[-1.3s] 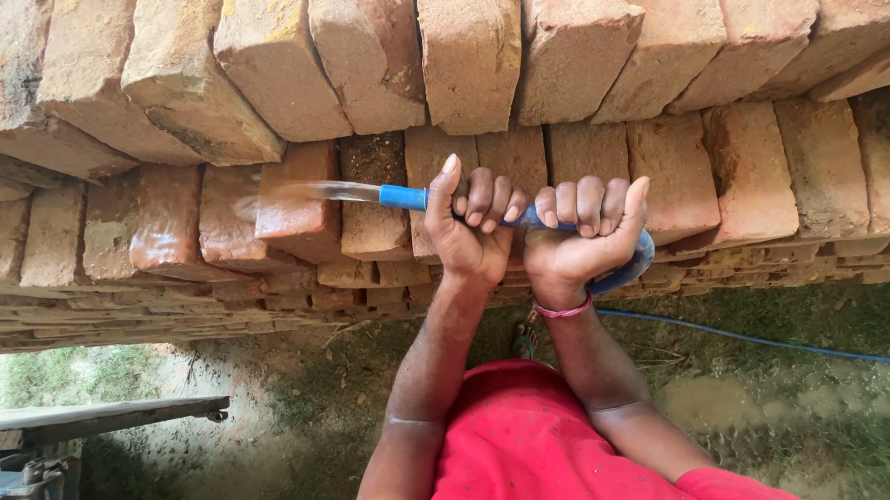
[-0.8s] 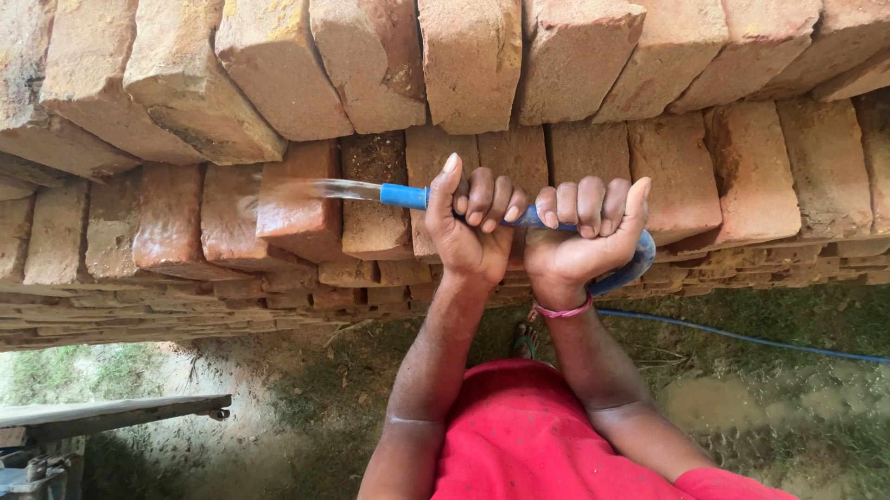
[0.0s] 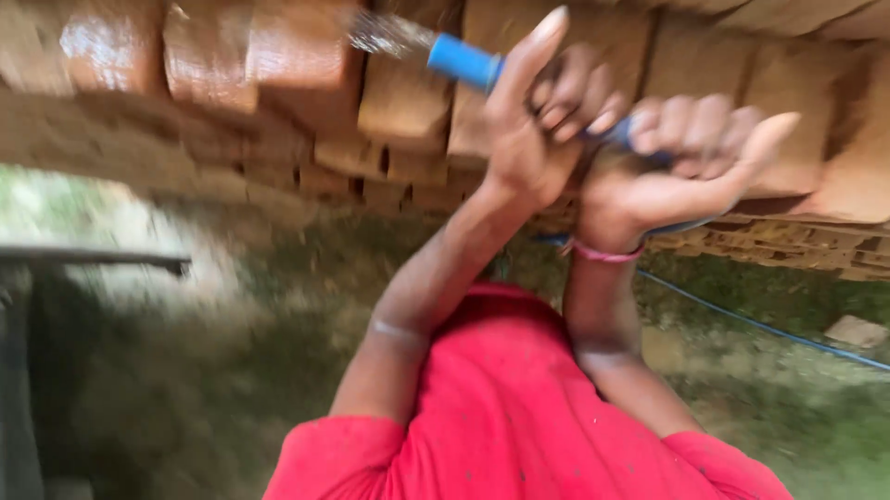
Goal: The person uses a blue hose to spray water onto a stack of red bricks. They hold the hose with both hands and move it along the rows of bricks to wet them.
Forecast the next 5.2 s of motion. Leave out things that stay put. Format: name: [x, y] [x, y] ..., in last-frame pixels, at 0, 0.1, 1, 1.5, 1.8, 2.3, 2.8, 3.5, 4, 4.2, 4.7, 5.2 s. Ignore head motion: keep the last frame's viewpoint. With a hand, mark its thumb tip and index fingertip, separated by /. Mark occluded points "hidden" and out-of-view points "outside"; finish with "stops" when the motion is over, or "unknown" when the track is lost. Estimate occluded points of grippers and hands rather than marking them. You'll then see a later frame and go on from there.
blue water hose: [620, 133] [621, 130] [660, 88] [640, 105] [584, 97] [597, 88] [604, 90] [598, 68] [597, 73] [601, 70] [587, 85] [581, 89]
left hand: [543, 23]/[525, 105] [542, 30]/[524, 109] outside/[562, 67] outside/[541, 65] outside/[489, 43] outside/[482, 74] outside/[500, 74] outside/[480, 54] outside/[485, 58] outside/[485, 56] outside/[477, 65] outside/[466, 68]
right hand: [796, 122]/[715, 161] [790, 121]/[716, 158] [775, 99]/[731, 110] [765, 117]/[720, 110] [733, 115]/[677, 127] [766, 55]/[711, 107] [799, 40]/[714, 102] [816, 4]/[715, 79] [804, 10]/[712, 86] [803, 20]/[711, 89] [788, 48]/[690, 111] [781, 52]/[689, 113]

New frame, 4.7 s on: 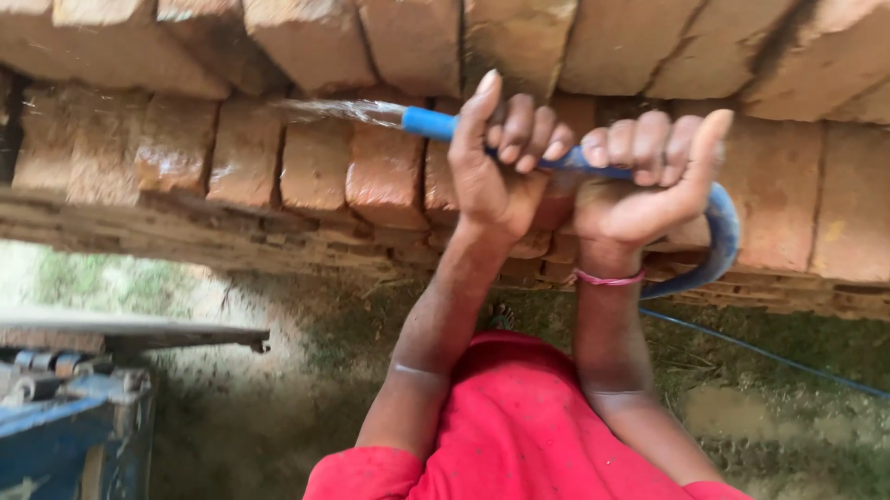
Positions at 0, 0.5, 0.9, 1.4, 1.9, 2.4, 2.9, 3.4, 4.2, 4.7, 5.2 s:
blue water hose: [574, 158] [571, 161] [602, 151] [612, 155] [619, 153] [611, 150] [595, 164] [588, 167] [595, 188] [577, 181] [544, 178]
left hand: [479, 77]/[483, 146] [474, 83]/[475, 148] [498, 76]/[500, 146] [508, 83]/[512, 153] [512, 80]/[520, 151] [492, 77]/[504, 146] [470, 83]/[485, 162] [467, 90]/[486, 166] [484, 113]/[512, 167] [460, 110]/[489, 166] [425, 106]/[457, 161]
right hand: [738, 126]/[666, 176] [738, 128]/[668, 178] [741, 124]/[703, 160] [723, 141]/[697, 166] [733, 154]/[705, 164] [687, 140]/[673, 147] [682, 158]/[664, 162] [704, 161]/[687, 177] [762, 170]/[686, 214] [731, 160]/[666, 203] [687, 155]/[631, 200]

